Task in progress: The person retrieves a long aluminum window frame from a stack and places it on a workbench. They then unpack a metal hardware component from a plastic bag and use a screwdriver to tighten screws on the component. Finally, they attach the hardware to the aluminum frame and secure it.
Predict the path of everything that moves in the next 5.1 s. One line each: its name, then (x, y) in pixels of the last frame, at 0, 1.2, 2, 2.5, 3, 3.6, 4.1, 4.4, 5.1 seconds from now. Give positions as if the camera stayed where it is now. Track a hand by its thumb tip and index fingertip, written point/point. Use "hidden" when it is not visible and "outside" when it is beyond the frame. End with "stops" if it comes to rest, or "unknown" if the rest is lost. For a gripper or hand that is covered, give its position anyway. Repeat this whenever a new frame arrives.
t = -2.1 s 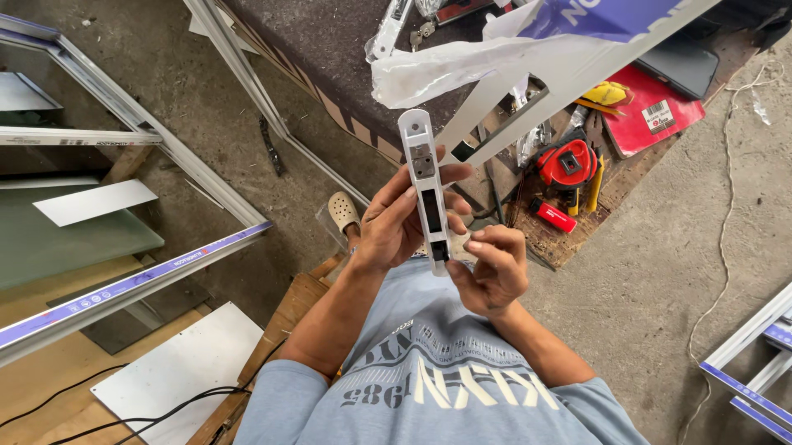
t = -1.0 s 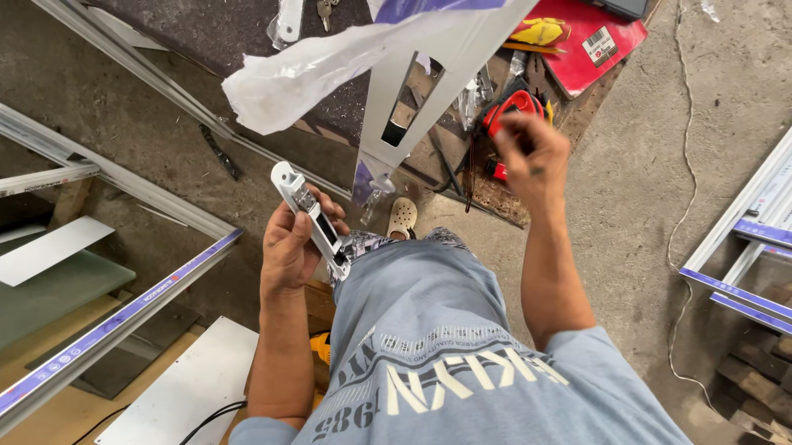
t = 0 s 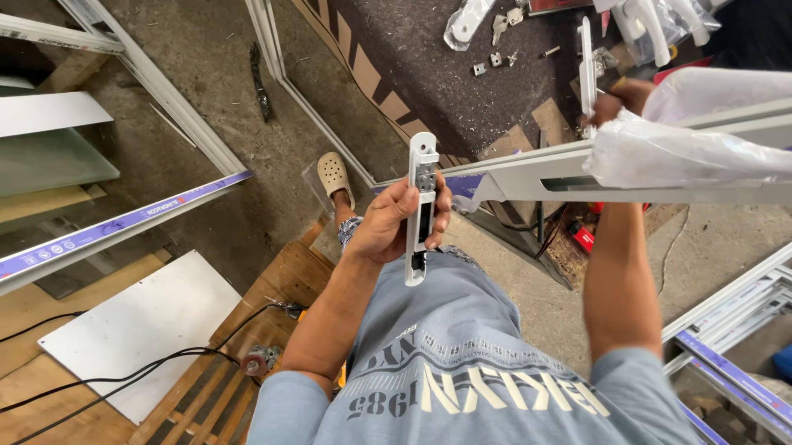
white sliding-window lock with metal mechanism: (420, 209) (481, 271) (488, 273) (480, 274) (481, 276) (485, 279) (478, 277) stops
thin dark metal screwdriver: hidden (536, 270) (536, 275) (526, 273) (518, 277) (525, 283) (517, 281) (518, 288) (540, 300)
left hand: (409, 189)/(439, 184) (471, 259)/(497, 232) (491, 265)/(506, 253) (482, 268)/(495, 256) (485, 276)/(493, 262) (485, 277)/(498, 267) (484, 278)/(491, 261) (493, 287)/(490, 266) (479, 272)/(488, 230)
right hand: (596, 113)/(624, 93) (563, 279)/(559, 267) (544, 279)/(577, 286) (541, 273)/(558, 273) (536, 276)/(543, 284) (530, 286)/(550, 286) (532, 294)/(538, 290) (537, 305)/(544, 296) (554, 320)/(577, 313)

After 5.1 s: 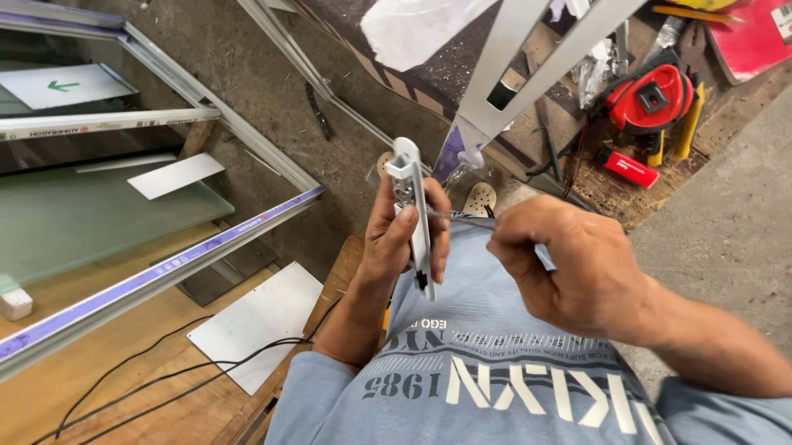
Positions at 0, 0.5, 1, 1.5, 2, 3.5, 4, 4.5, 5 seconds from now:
white sliding-window lock with metal mechanism: (415, 216) (429, 234) (429, 238) (438, 234) (450, 244) (463, 248) (463, 244) (469, 216) (467, 204)
thin dark metal screwdriver: (468, 221) (490, 247) (471, 228) (481, 228) (492, 238) (508, 258) (493, 249) (522, 225) (513, 233)
left hand: (411, 206)/(420, 161) (406, 202)/(453, 195) (412, 210)/(447, 198) (426, 208)/(457, 195) (436, 206)/(475, 204) (471, 240)/(488, 210) (470, 238)/(489, 203) (483, 222)/(449, 175) (475, 219)/(449, 186)
right hand: (488, 240)/(504, 226) (524, 272)/(532, 231) (477, 251)/(501, 224) (478, 256)/(491, 214) (498, 261)/(531, 246) (513, 284)/(551, 270) (521, 284)/(537, 268) (541, 223)/(540, 231) (526, 234)/(526, 246)

